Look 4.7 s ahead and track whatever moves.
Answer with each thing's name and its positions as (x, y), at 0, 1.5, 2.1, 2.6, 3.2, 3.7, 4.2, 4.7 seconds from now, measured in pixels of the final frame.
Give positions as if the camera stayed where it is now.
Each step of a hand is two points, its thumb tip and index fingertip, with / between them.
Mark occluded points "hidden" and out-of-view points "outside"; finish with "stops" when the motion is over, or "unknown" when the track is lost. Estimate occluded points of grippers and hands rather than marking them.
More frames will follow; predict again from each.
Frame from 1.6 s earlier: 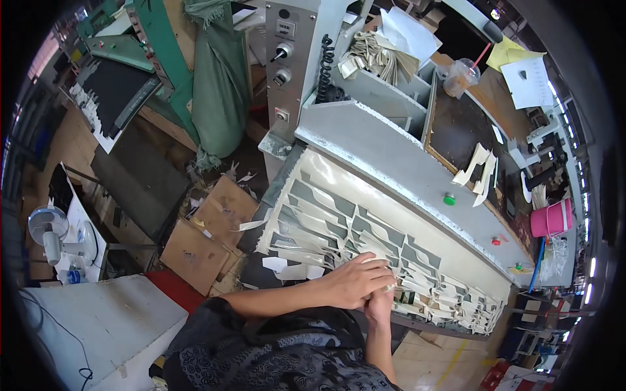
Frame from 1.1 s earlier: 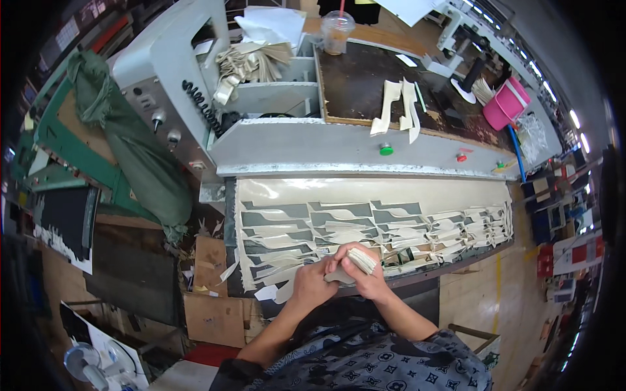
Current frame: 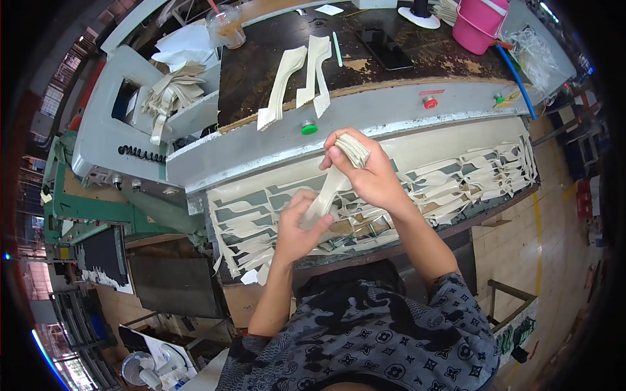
thick bundle of cream cut strips: (337, 176) (274, 231) (279, 230) (287, 186) (325, 177) (349, 162) (338, 158) (339, 159)
left hand: (330, 220)/(322, 198) (274, 249)/(277, 245) (286, 259)/(275, 222) (295, 217)/(286, 194) (315, 203)/(315, 207) (311, 203)/(307, 216) (340, 180)/(331, 166) (326, 181)/(327, 180)
right hand: (327, 148)/(325, 150) (241, 217)/(241, 211) (268, 204)/(270, 195) (270, 166)/(269, 161) (302, 150)/(299, 147) (337, 126)/(328, 127) (320, 127)/(317, 128) (325, 125)/(325, 125)

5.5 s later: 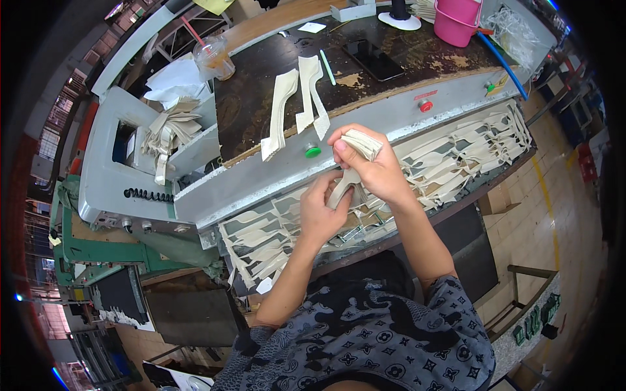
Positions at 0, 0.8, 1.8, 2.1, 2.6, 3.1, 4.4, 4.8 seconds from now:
thick bundle of cream cut strips: (351, 173) (329, 168) (359, 205) (363, 186) (342, 157) (264, 133) (235, 98) (235, 98)
small stack of cream cut strips: (278, 113) (278, 113) (281, 123) (265, 115) (334, 179) hidden hidden hidden
thin stack of cream cut strips: (310, 95) (310, 95) (310, 95) (310, 95) (310, 95) (310, 95) (309, 87) (275, 80)
left hand: (352, 192)/(341, 173) (334, 181)/(334, 172) (294, 98)/(276, 103) (271, 102)/(268, 104) (332, 186)/(319, 180) (287, 144)/(237, 125) (302, 97)/(302, 93) (287, 98)/(292, 100)
right hand: (334, 144)/(331, 146) (320, 166)/(307, 165) (357, 185)/(350, 190) (359, 173)/(351, 179) (334, 166)/(314, 155) (236, 112)/(235, 115) (311, 84)/(306, 65) (302, 12)/(267, 53)

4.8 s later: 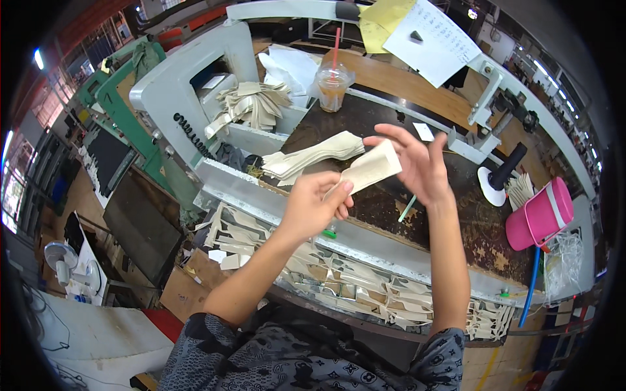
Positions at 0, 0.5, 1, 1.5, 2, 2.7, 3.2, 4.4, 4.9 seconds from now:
thick bundle of cream cut strips: (315, 154) (315, 154) (315, 154) (315, 154) (315, 154) (315, 154) (323, 153) (314, 152) (326, 107)
thin stack of cream cut strips: (354, 177) (326, 221) (321, 225) (320, 203) (312, 137) (320, 135) hidden hidden hidden
left hand: (352, 185)/(355, 188) (319, 226)/(314, 221) (321, 234)/(317, 235) (306, 225)/(307, 212) (303, 196)/(317, 139) (313, 147)/(315, 132) (314, 160)/(313, 142) (303, 190)/(290, 168) (316, 277)/(311, 270)
right hand: (429, 134)/(373, 133) (363, 193)/(344, 172) (342, 214)/(336, 187) (337, 172)/(338, 151) (325, 105)/(314, 100) (357, 125)/(355, 126) (342, 164)/(340, 134) (344, 169)/(328, 113) (272, 325)/(258, 309)

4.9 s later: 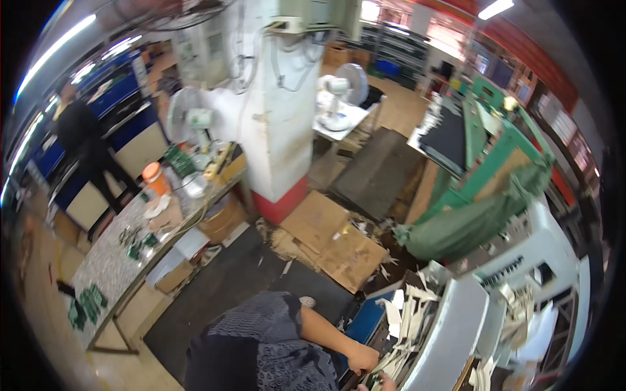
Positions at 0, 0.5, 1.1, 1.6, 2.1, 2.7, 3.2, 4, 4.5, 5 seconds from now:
green metal cutting die: outside outside outside outside (322, 380) outside outside outside outside outside
cream sheet with cut-outs: (409, 327) (409, 327) (370, 376) (364, 385) outside stops
dark sliding press tray: hidden hidden outside (286, 372) (261, 378) stops
left hand: (355, 377)/(361, 372) (357, 360)/(362, 355) (326, 359)/(334, 355) (350, 350)/(346, 339) (353, 348)/(349, 342) (355, 343)/(352, 338) (352, 389)/(351, 385) outside outside outside
right hand: (358, 376)/(374, 364) (323, 300)/(332, 292) outside (292, 388)/outside (319, 390)/outside outside outside outside outside outside

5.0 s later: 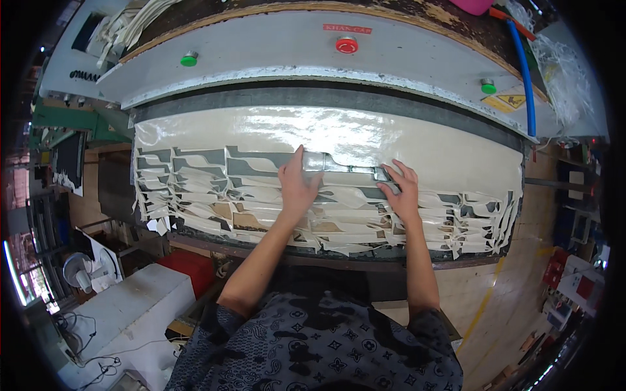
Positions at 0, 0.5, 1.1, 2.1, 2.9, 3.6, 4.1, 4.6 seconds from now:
cream sheet with cut-outs: (323, 184) (323, 184) (323, 184) (323, 184) (319, 188) (327, 206) (328, 210) (334, 190)
dark sliding press tray: (325, 261) (325, 261) (325, 261) (325, 261) (331, 252) (329, 238) (330, 248) (335, 234)
left hand: (322, 173)/(306, 150) (316, 179)/(303, 163) (316, 179)/(303, 165) (315, 180)/(299, 164) (314, 248)/(313, 231) (309, 252)/(308, 240) (311, 252)/(309, 239) (312, 247)/(307, 234)
right hand: (380, 186)/(386, 166) (385, 190)/(385, 172) (388, 189)/(389, 176) (383, 190)/(387, 176) (390, 206)/(403, 185) (475, 187)/(476, 202) (356, 259)/(371, 248) (354, 249)/(371, 243)

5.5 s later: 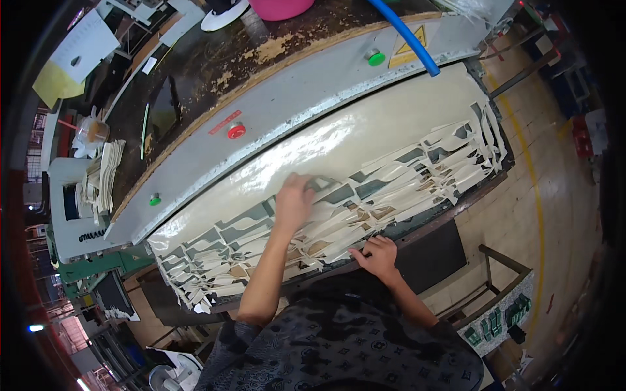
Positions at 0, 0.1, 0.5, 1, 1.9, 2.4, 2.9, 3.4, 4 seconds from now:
green metal cutting die: (318, 183) (281, 187) (249, 208) (269, 248) (297, 242) (283, 250) (280, 265) (259, 258) (209, 287)
single cream cut strip: hidden hidden hidden (307, 183) (328, 212) (324, 230) (281, 262) (256, 250) (199, 294)
left hand: (308, 193)/(308, 181) (282, 193)/(278, 180) (217, 218)/(190, 214) (268, 260)/(264, 248) (292, 230)/(269, 224) (285, 259)/(274, 249) (282, 279)/(270, 271) (260, 287)/(246, 279) (209, 307)/(198, 301)
right hand: (351, 251)/(369, 257) (352, 244)/(368, 251) (293, 213)/(302, 181) (310, 177)/(324, 157) (336, 233)/(341, 231) (348, 232)/(333, 237) (275, 261)/(269, 251) (251, 253)/(245, 245) (199, 296)/(193, 288)

